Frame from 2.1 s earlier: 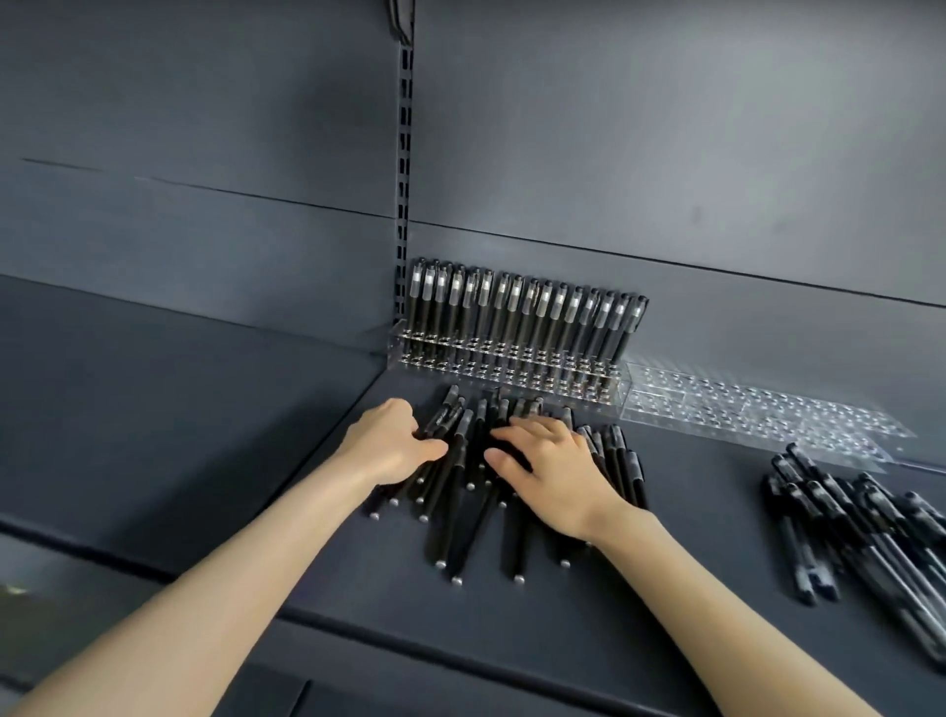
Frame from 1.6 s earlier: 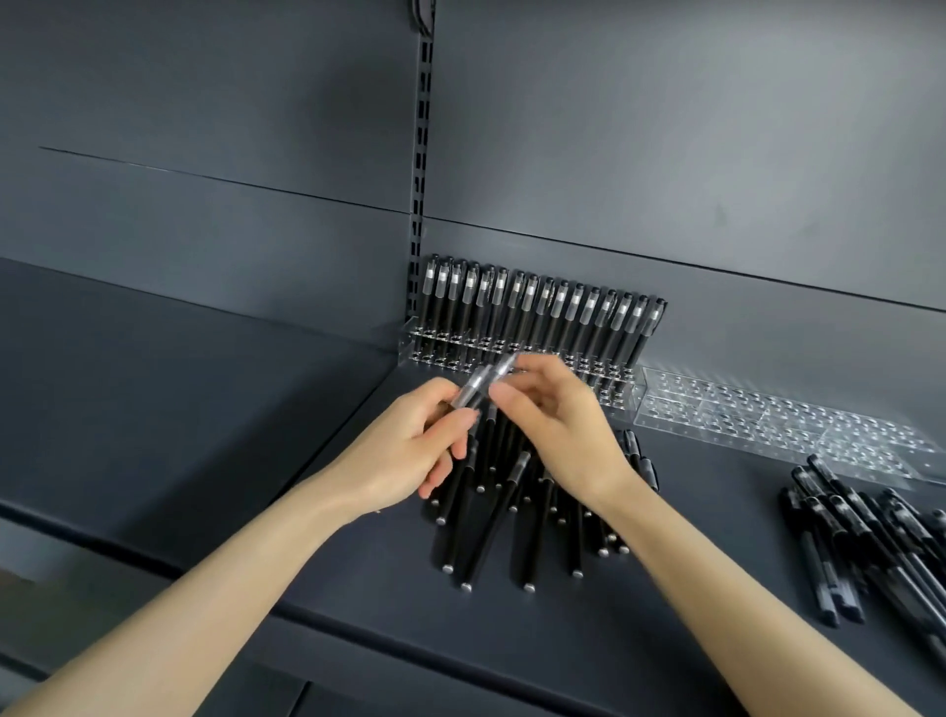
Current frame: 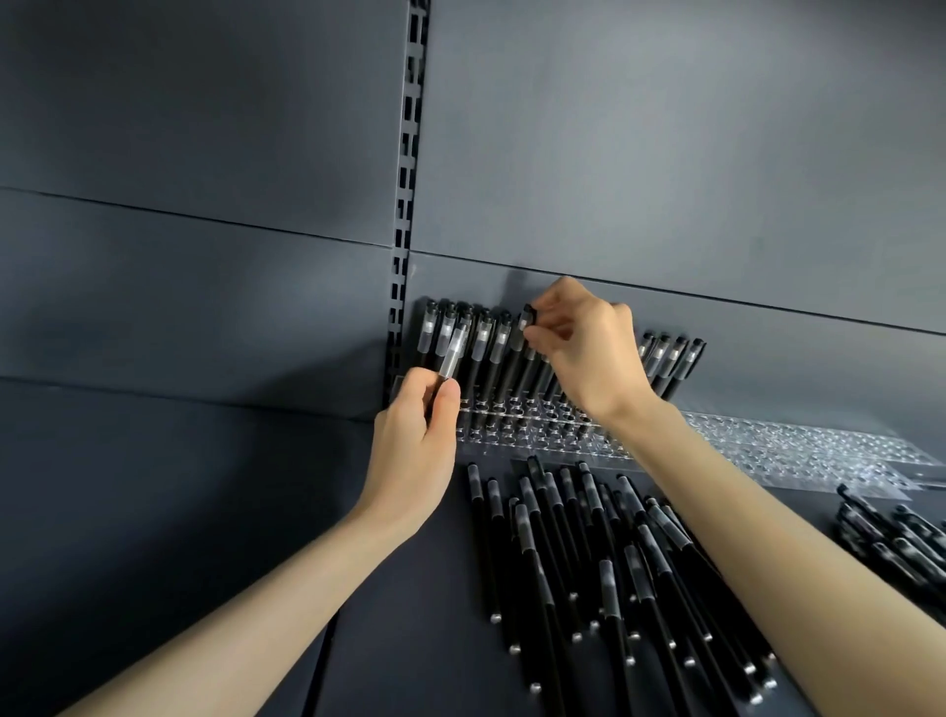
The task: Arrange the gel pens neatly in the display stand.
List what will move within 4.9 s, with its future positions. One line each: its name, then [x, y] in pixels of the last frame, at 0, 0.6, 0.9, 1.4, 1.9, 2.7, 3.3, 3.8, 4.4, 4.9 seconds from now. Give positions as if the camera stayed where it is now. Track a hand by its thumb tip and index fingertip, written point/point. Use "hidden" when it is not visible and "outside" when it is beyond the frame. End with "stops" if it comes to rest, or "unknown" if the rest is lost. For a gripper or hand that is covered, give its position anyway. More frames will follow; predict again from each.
black gel pen: [439, 384] [452, 395] [497, 406] [521, 376] [543, 354] [524, 376] [525, 381] [525, 381] [525, 381] hidden
black gel pen: hidden hidden hidden hidden hidden hidden hidden [562, 625] [746, 583] [643, 361]
black gel pen: hidden hidden hidden hidden hidden hidden hidden [506, 593] [618, 496] [489, 377]
left hand: [450, 376]/[456, 405] [459, 386]/[464, 414] [501, 409]/[513, 427] [498, 411]/[478, 402] [436, 400]/[399, 371] [437, 403]/[395, 376] [565, 539]/[485, 502] [532, 542]/[505, 575] [636, 520]/[633, 550] [494, 385]/[486, 419]
right hand: [531, 325]/[532, 306] [529, 332]/[535, 319] [519, 370]/[530, 340] [554, 349]/[568, 310] [563, 323]/[571, 291] [550, 354]/[552, 322] [596, 521]/[586, 484] [618, 566]/[588, 507] [655, 470]/[671, 472] [637, 301]/[668, 287]

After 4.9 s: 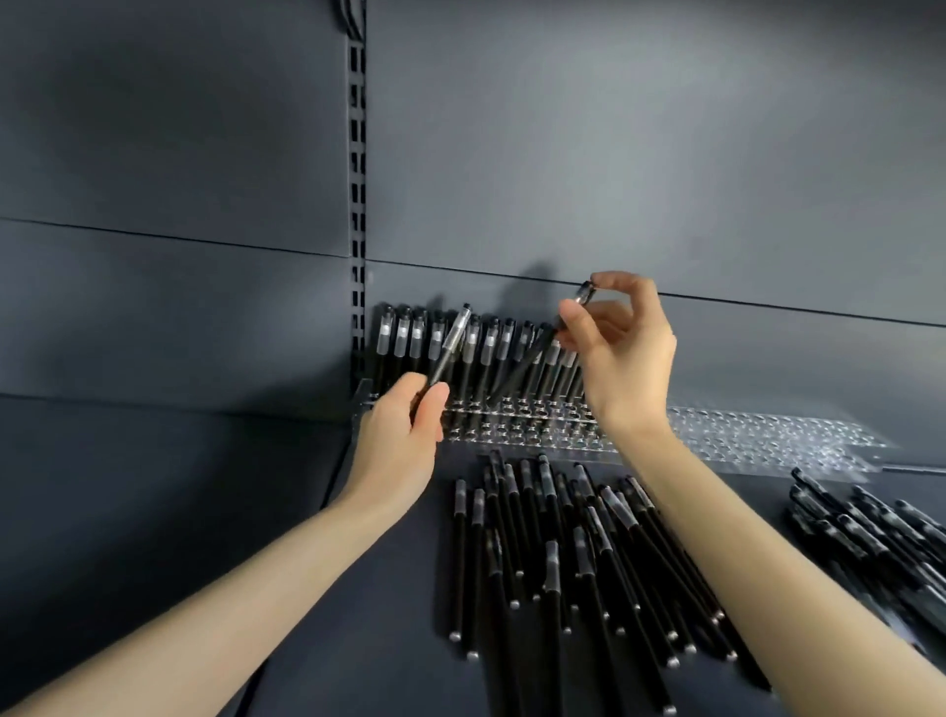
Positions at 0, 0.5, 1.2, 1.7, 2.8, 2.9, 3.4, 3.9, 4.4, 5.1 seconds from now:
black gel pen: [542, 344] [515, 351] [501, 371] [495, 376] stops
black gel pen: [436, 373] [430, 379] [438, 386] [448, 392] [538, 341] [531, 349] [514, 369] [514, 375] stops
left hand: [440, 380]/[436, 412] [428, 384]/[430, 416] [437, 393]/[436, 426] [441, 398]/[451, 421] [469, 450]/[452, 419] [466, 450]/[448, 421] [466, 449]/[450, 423] [468, 454]/[447, 430] [489, 467]/[458, 447] [498, 534]/[461, 565]
right hand: [566, 296]/[589, 282] [519, 307]/[536, 295] [517, 350]/[514, 321] [513, 343]/[517, 324] [547, 308]/[568, 279] [540, 315]/[558, 287] [527, 339]/[529, 308] [532, 351]/[531, 322] [554, 400]/[552, 377] [556, 554]/[534, 499]

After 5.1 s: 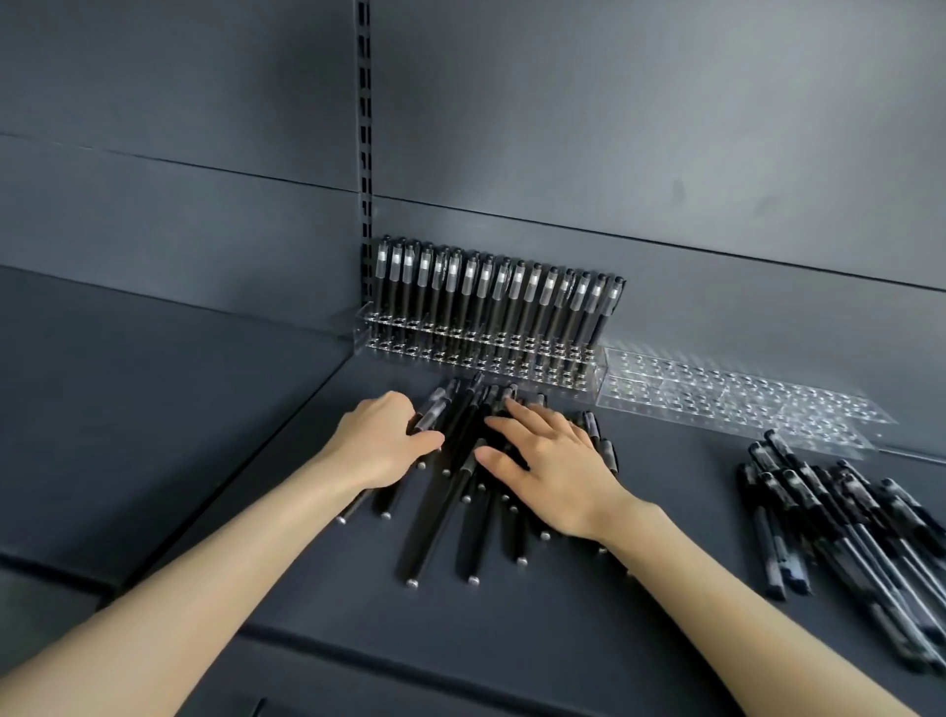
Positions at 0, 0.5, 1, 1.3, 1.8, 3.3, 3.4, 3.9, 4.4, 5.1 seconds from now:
black gel pen: [399, 454] [434, 412] [494, 317] [521, 283] [521, 288] [508, 316] stops
black gel pen: [390, 458] [407, 409] [416, 310] [387, 290] [396, 302] [498, 286] [516, 270] [502, 290] [498, 302] [532, 323]
left hand: [439, 427]/[399, 439] [458, 372]/[466, 403] [460, 312]/[464, 333] [433, 294]/[415, 328] [435, 307]/[432, 339] [461, 343]/[467, 334] [455, 355]/[460, 337] [457, 362]/[458, 348] [457, 363]/[457, 347] [505, 452]/[456, 402]
right hand: [479, 447]/[482, 410] [474, 379]/[474, 363] [499, 280]/[510, 258] [526, 249]/[540, 224] [520, 250]/[538, 226] [537, 274]/[551, 225] [551, 258]/[569, 220] [534, 277]/[545, 250] [532, 292]/[536, 262] [524, 426]/[528, 394]

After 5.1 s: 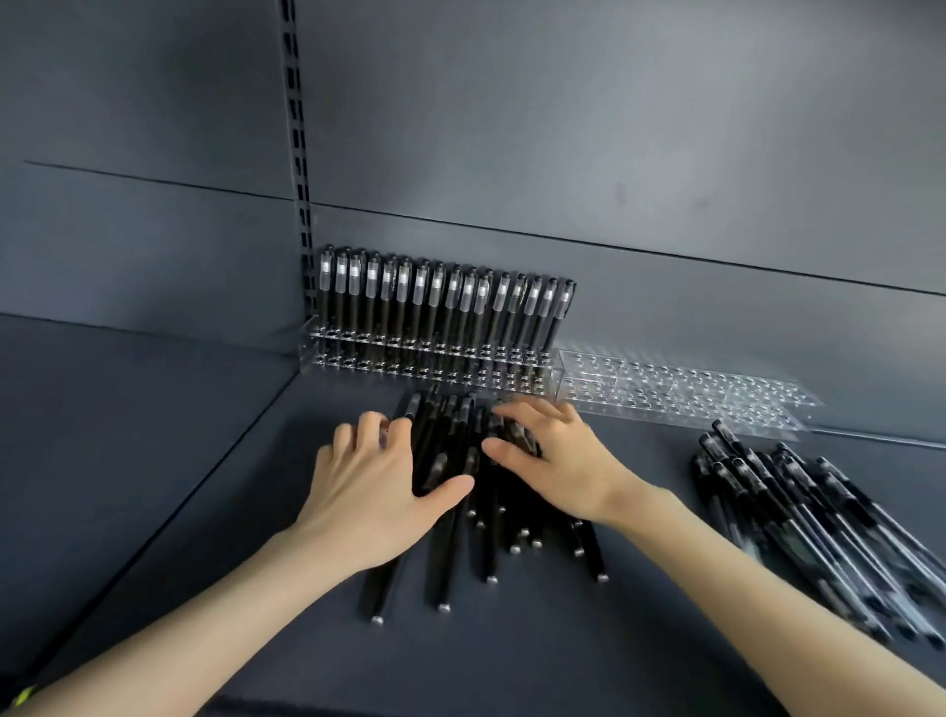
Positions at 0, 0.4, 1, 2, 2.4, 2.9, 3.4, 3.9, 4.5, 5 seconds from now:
black gel pen: hidden hidden [415, 476] [523, 294] [499, 326] [496, 327] stops
black gel pen: hidden hidden [402, 478] [429, 340] [422, 340] [437, 347] [475, 350] [527, 299] [512, 325] [509, 330]
left hand: [468, 468]/[413, 419] [436, 468]/[391, 422] [457, 449]/[458, 430] [429, 325]/[440, 313] [426, 325]/[439, 333] [440, 333]/[455, 345] [465, 359]/[482, 361] [458, 380]/[456, 359] stops
right hand: [485, 438]/[488, 404] [484, 466]/[486, 417] [485, 430]/[478, 416] [537, 254]/[546, 233] [501, 285]/[507, 262] [510, 293]/[513, 277] [486, 317]/[494, 286] [536, 266]/[556, 240] [524, 292]/[529, 269] [525, 302]/[524, 276]

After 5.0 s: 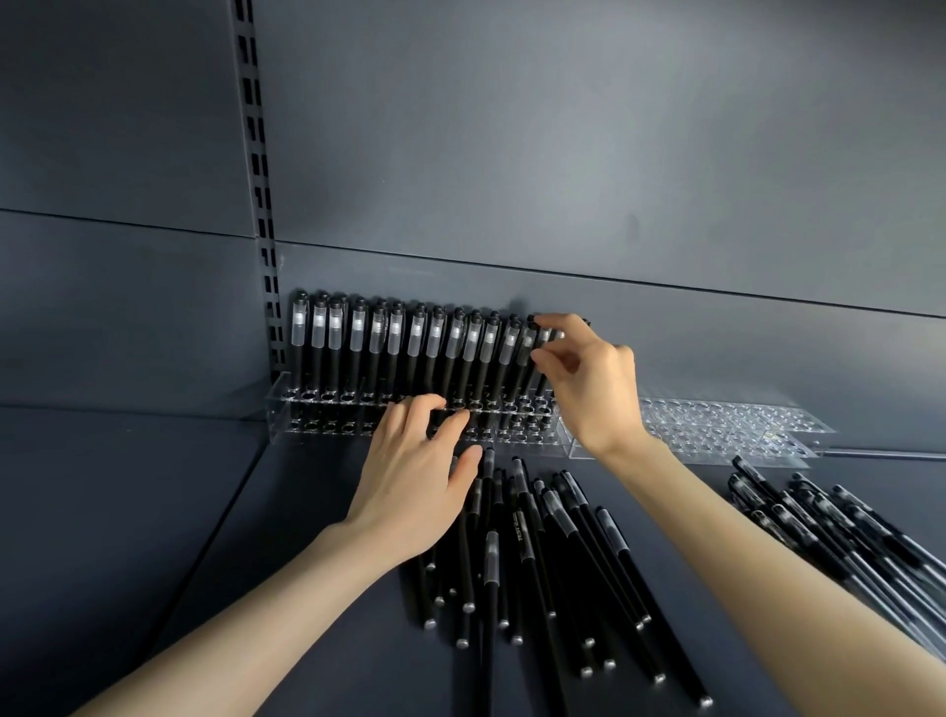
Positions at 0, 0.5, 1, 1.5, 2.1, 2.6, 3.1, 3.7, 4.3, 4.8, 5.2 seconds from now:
black gel pen: hidden hidden hidden [420, 533] [503, 420] [569, 342] [541, 371] [514, 375] stops
black gel pen: hidden hidden hidden [399, 571] [461, 465] [447, 399] [444, 397] [461, 398] [505, 409] [577, 349] [548, 377]
left hand: [478, 441]/[463, 407] [513, 522]/[440, 476] [489, 520]/[419, 506] [444, 540]/[431, 574] [508, 452]/[507, 447] [460, 378]/[471, 368] [461, 384]/[474, 380] [471, 395]/[482, 411] [498, 415]/[520, 432] [484, 436]/[470, 408] [483, 441]/[467, 420]
right hand: [539, 347]/[536, 317] [533, 473]/[526, 438] [533, 547]/[514, 486] [537, 538]/[520, 478] [540, 395]/[550, 401] [574, 309]/[606, 272] [556, 339]/[559, 306] [550, 349]/[548, 324] [523, 383]/[539, 348] [594, 312]/[622, 289] [559, 348]/[565, 325]

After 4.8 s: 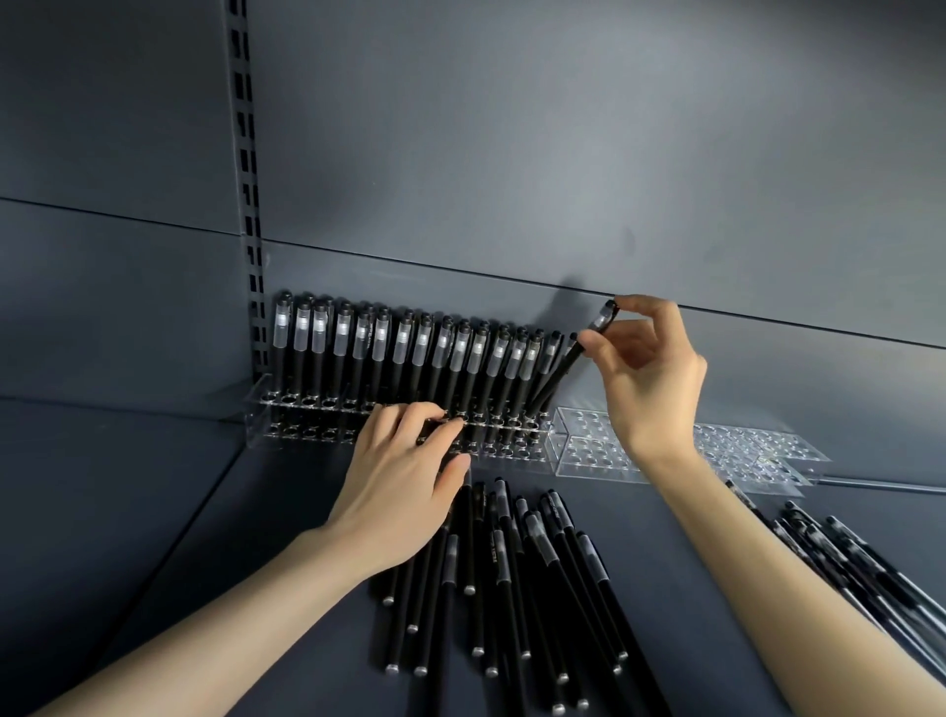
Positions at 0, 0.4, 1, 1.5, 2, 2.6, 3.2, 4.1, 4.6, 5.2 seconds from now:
black gel pen: [566, 364] [536, 390] [534, 393] [547, 400] [547, 400] hidden hidden hidden hidden hidden
black gel pen: hidden hidden hidden hidden [444, 609] [582, 536] [606, 369] [565, 388] [523, 387] [449, 386]
black gel pen: hidden hidden hidden hidden [396, 585] [504, 537] [478, 437] [474, 437] [451, 402] [256, 345]
left hand: [465, 450]/[455, 419] [465, 454]/[452, 431] [472, 463]/[453, 450] [505, 559]/[419, 499] [463, 558]/[407, 577] [531, 529]/[535, 539] [500, 427]/[486, 442] [485, 430]/[478, 453] [441, 407]/[456, 437] [232, 419]/[226, 374]
right hand: [585, 326]/[614, 305] [548, 362]/[556, 339] [565, 378]/[564, 349] [523, 549]/[511, 485] [524, 558]/[513, 492] [564, 467]/[565, 459] [617, 344]/[635, 303] [574, 372]/[579, 344] [483, 357]/[493, 331] [287, 296]/[296, 264]

